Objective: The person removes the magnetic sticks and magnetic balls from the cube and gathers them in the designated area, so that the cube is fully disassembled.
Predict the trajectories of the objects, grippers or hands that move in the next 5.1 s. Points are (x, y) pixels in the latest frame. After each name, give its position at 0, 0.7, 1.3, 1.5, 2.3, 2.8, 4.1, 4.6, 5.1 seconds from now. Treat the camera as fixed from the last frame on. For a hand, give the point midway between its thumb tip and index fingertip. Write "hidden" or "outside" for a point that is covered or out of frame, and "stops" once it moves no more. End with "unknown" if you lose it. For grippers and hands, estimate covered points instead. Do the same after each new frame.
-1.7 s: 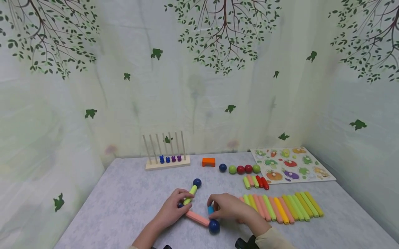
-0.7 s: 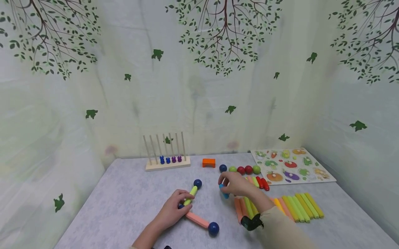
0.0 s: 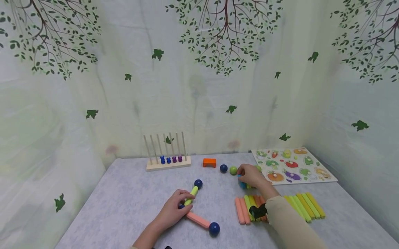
dark blue magnetic ball: (214, 228) (213, 229) (217, 214) (217, 208) (219, 205) (221, 186) (216, 173) stops
long pink magnetic stick: (198, 220) (198, 220) (200, 212) (200, 209) (201, 210) (200, 209) (200, 209) (200, 209) (207, 207)
dark blue magnetic ball: (181, 207) (182, 208) (182, 207) (182, 206) (183, 206) (183, 206) (182, 206) (183, 206) (192, 211)
dark blue magnetic ball: (198, 183) (198, 183) (194, 182) (191, 180) stops
left hand: (189, 201) (188, 203) (186, 211) (186, 209) (188, 208) (187, 208) (187, 208) (187, 207) (188, 211)
right hand: (232, 177) (229, 176) (207, 193) (206, 205) (209, 208) (212, 188) (209, 168) (198, 199) (201, 206)

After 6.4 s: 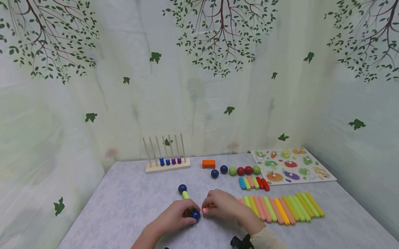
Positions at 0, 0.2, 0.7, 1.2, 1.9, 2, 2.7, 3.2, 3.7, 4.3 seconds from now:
long pink magnetic stick: (209, 211) (212, 202) (232, 206) (232, 214) stops
dark blue magnetic ball: (195, 216) (195, 215) (194, 216) (195, 215) (209, 212) (212, 210) (216, 204) (221, 185) (226, 177) (221, 174)
long lime green magnetic stick: (187, 199) (186, 197) (187, 201) (187, 202) (196, 209) stops
dark blue magnetic ball: (182, 189) (181, 189) (181, 190) (179, 190) (178, 201) (178, 202) (182, 209) stops
left hand: (193, 215) (193, 215) (193, 214) (190, 214) (197, 207) (194, 204) (187, 213) stops
right hand: (197, 211) (203, 200) (218, 196) (219, 199) (200, 213) (201, 211) (206, 209) (212, 187) (217, 181) (216, 174)

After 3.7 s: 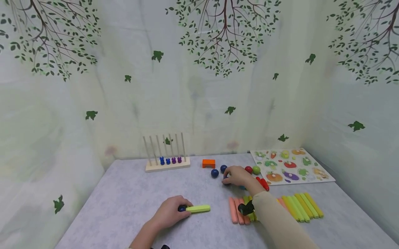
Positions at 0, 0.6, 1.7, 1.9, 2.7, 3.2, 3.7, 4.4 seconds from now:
long lime green magnetic stick: (198, 208) (199, 208) (199, 214) (200, 215) (225, 208) (229, 208) (229, 212) (230, 213)
dark blue magnetic ball: (182, 208) (182, 208) (187, 213) (188, 215) (187, 213) (187, 213) (188, 209) (204, 178)
left hand: (187, 211) (187, 212) (186, 215) (186, 215) (186, 214) (186, 214) (188, 209) (201, 178)
right hand: (217, 180) (217, 173) (189, 214) (191, 215) (211, 199) (216, 198) (218, 206) (218, 210)

